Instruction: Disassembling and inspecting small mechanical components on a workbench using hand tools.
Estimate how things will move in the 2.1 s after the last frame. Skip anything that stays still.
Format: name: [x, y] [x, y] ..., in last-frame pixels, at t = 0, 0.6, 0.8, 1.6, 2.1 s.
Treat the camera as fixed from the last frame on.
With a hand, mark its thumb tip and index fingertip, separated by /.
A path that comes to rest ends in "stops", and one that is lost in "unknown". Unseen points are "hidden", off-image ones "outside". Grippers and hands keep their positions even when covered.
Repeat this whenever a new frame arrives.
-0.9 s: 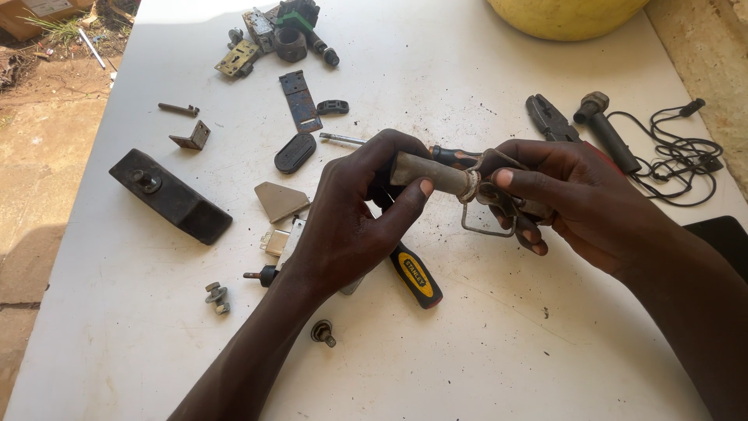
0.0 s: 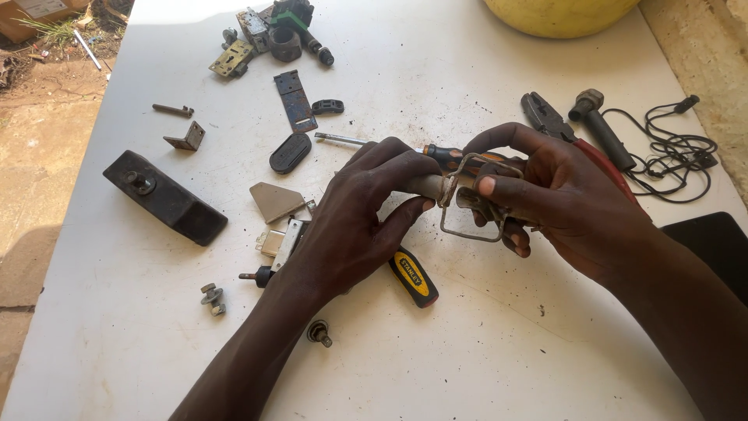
grey metal tube assembly with wire loop: [458, 192] [462, 198] [463, 196] [458, 201] [447, 203]
left hand: [421, 201]/[440, 179] [429, 208]/[445, 188] [436, 207]/[444, 194] [432, 210]/[435, 195] [418, 212]/[423, 196]
right hand: [477, 185]/[467, 166] [473, 191]/[464, 172] [473, 194]/[465, 174] [460, 218]/[456, 174] [483, 198]/[454, 170]

